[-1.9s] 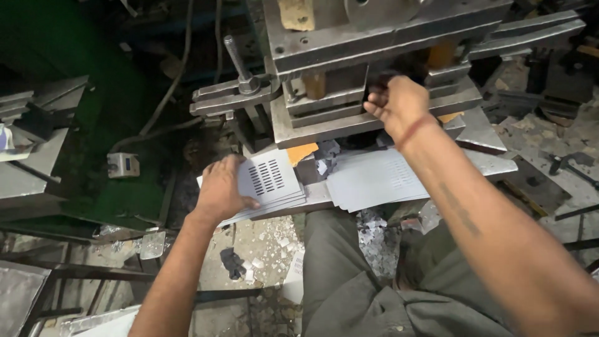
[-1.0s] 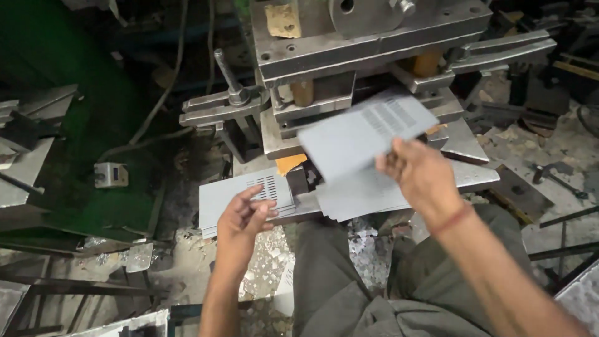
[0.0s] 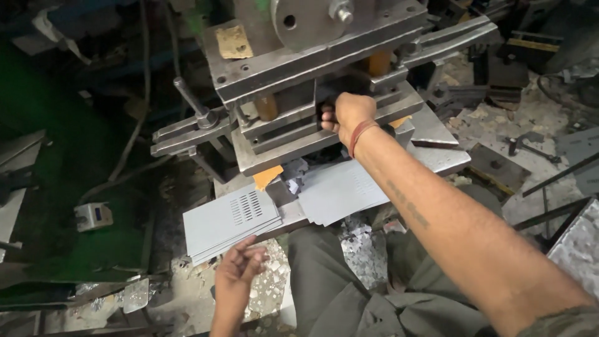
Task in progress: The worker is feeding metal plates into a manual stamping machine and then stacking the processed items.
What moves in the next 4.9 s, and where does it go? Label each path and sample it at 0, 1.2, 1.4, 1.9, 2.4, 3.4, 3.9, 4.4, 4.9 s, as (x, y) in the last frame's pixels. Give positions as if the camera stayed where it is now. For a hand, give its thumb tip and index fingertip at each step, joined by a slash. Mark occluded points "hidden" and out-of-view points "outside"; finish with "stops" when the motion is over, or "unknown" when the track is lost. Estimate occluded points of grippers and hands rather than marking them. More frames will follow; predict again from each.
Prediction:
grey slotted metal plate: (337, 94) (347, 164) (333, 194) (333, 194) (333, 194) (333, 194) (333, 194) (333, 194) hidden
grey slotted metal plate: (229, 218) (221, 213) (214, 235) (332, 150) (308, 114) (324, 94) (321, 100) (323, 152) (332, 195)
grey slotted metal plate: hidden hidden (221, 222) (221, 222) (221, 222) (221, 222) (221, 215) (204, 263) (316, 225)
left hand: (259, 258)/(254, 238) (235, 240)/(205, 201) (204, 233)/(193, 223) (242, 223)/(233, 200) (257, 258)/(252, 236) (255, 268)/(252, 249) (234, 239)/(213, 197) (188, 267)/(180, 260) (281, 224)/(268, 197)
right hand: (342, 104)/(330, 103) (382, 174)/(378, 184) (377, 210)/(377, 220) (366, 159)/(358, 157) (334, 102)/(324, 108) (335, 100)/(324, 101) (337, 100)/(325, 104) (371, 174)/(359, 170) (348, 216)/(340, 220)

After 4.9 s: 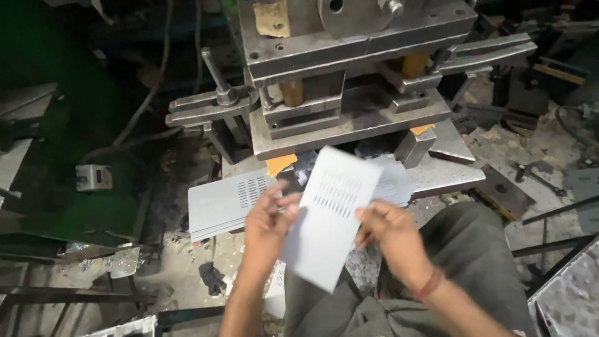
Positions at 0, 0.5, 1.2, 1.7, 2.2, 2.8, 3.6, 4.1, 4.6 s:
grey slotted metal plate: (329, 217) (366, 89) (366, 89) (362, 89) (353, 119) (355, 188) stops
grey slotted metal plate: (230, 203) (230, 203) (230, 203) (239, 191) (223, 234) (344, 207) (370, 88) (365, 88) (360, 94)
left hand: (294, 210)/(285, 182) (271, 233)/(263, 210) (246, 212)/(239, 191) (246, 216)/(228, 173) (196, 242)/(189, 233) (295, 203)/(286, 178) (269, 239)/(264, 218) (253, 210)/(244, 177) (247, 221)/(231, 174)
right hand: (361, 214)/(353, 217) (375, 101)/(372, 94) (373, 100)/(361, 100) (374, 98)/(365, 101) (385, 121)/(378, 124) (363, 215)/(354, 210) (379, 96)/(371, 90) (373, 98)/(362, 100) (370, 98)/(358, 99)

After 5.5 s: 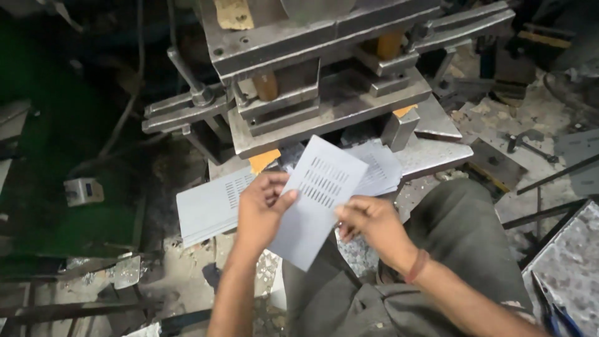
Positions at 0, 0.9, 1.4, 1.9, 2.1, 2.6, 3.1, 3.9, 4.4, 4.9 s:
grey slotted metal plate: (314, 201) (345, 76) (335, 82) (328, 116) (344, 167) (336, 190) (336, 190) (336, 190) (336, 190) hidden
grey slotted metal plate: (215, 205) (215, 205) (224, 197) (201, 210) (218, 219) (334, 132) (336, 80) (336, 83) (351, 152) (346, 190)
grey slotted metal plate: hidden hidden hidden (216, 205) (216, 205) (216, 205) (216, 205) (228, 196) (196, 225) (339, 154)
left hand: (293, 195)/(289, 178) (241, 222)/(234, 199) (235, 225)/(217, 179) (192, 213)/(179, 201) (200, 222)/(194, 213) (238, 198)/(226, 174) (243, 228)/(236, 206) (240, 225)/(219, 181) (176, 226)/(167, 220) (250, 205)/(242, 182)
right hand: (339, 214)/(336, 219) (346, 88)/(334, 87) (344, 86)/(330, 90) (356, 116)/(349, 122) (372, 185)/(365, 191) (372, 135)/(360, 136) (348, 87)/(338, 83) (350, 83)/(337, 88) (380, 173)/(371, 175) (375, 160)/(363, 160)

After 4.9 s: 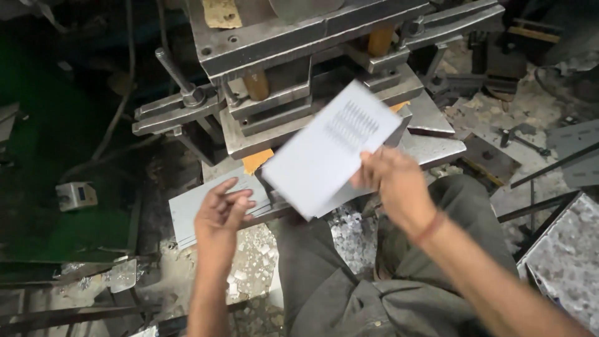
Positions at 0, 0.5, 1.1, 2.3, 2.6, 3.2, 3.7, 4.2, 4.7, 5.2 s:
grey slotted metal plate: (331, 150) (332, 78) (332, 73) (329, 184) (329, 184) (329, 184) (329, 184) (329, 184) hidden hidden
grey slotted metal plate: (208, 204) (208, 204) (222, 196) (308, 206) (331, 94) (331, 75) (327, 77) (336, 140) (334, 186) (334, 186)
grey slotted metal plate: hidden hidden hidden (212, 207) (212, 207) (212, 207) (215, 197) (181, 233) (325, 154) (332, 75)
left hand: (243, 203)/(234, 179) (245, 221)/(239, 199) (235, 212)/(216, 174) (274, 202)/(269, 180) (228, 201)/(219, 180) (226, 214)/(212, 185) (226, 231)/(202, 173) (161, 238)/(159, 236) (242, 196)/(238, 175) (228, 218)/(225, 200)
right hand: (367, 155)/(356, 155) (339, 83)/(329, 80) (342, 78)/(330, 80) (339, 206)/(332, 210) (355, 99)/(341, 102) (333, 84)/(323, 82) (337, 76)/(323, 85) (368, 165)/(357, 163) (358, 159)/(355, 167) (341, 81)/(332, 76)

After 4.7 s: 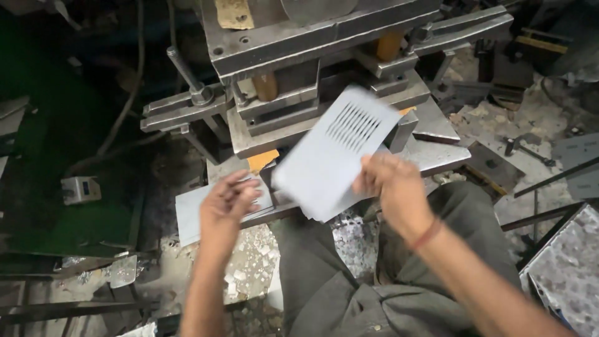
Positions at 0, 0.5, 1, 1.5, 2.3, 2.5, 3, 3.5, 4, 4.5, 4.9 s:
grey slotted metal plate: (337, 153) (344, 75) (343, 71) (344, 76) (350, 179) stops
grey slotted metal plate: (204, 208) (204, 208) (204, 208) (229, 195) (225, 198) (211, 222) (334, 149) (344, 76) (340, 74) stops
left hand: (249, 193)/(245, 173) (234, 215)/(232, 197) (228, 208)/(221, 184) (231, 215)/(220, 173) (222, 220)/(203, 181) (186, 219)/(179, 207) (231, 220)/(223, 197) (250, 245)/(247, 224) (247, 237)/(243, 218) (237, 222)/(224, 178) (239, 220)/(223, 170)
right hand: (366, 160)/(362, 168) (350, 82)/(341, 77) (342, 82)/(328, 84) (349, 79)/(335, 81) (380, 201)/(377, 211) (353, 228)/(346, 227) (358, 169)/(348, 166) (349, 86)/(336, 80) (333, 82)/(323, 84) (342, 87)/(326, 89) (352, 79)/(340, 81)

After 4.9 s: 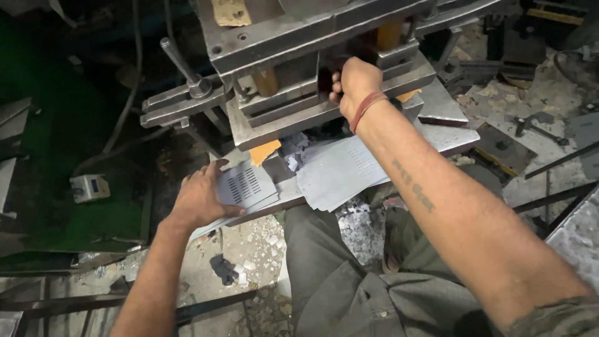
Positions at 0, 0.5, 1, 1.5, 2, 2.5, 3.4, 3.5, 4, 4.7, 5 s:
grey slotted metal plate: (337, 67) (346, 182) (346, 182) (346, 182) (346, 182) (346, 182) hidden hidden hidden hidden hidden
grey slotted metal plate: (230, 190) (204, 207) (326, 145) (339, 67) (334, 68) (336, 70) (339, 173) stops
grey slotted metal plate: hidden (221, 199) (221, 199) (221, 199) (221, 199) (233, 191) (315, 211) (327, 200) (339, 65) (339, 61) (334, 66)
left hand: (242, 215)/(224, 166) (194, 197)/(191, 185) (237, 194)/(227, 167) (255, 224)/(250, 201) (235, 213)/(229, 189) (242, 219)/(221, 174) (293, 210)/(288, 196) (295, 191)/(292, 171) (261, 214)/(255, 191) (265, 233)/(261, 214) (239, 205)/(233, 192)
right hand: (351, 68)/(340, 70) (382, 184)/(373, 188) (364, 152)/(355, 150) (351, 75)/(340, 68) (340, 79)/(328, 76) (344, 73)/(330, 79) (346, 219)/(342, 215) (347, 209)/(341, 208) (342, 79)/(337, 74) (342, 72)/(329, 71) (341, 78)/(328, 77)

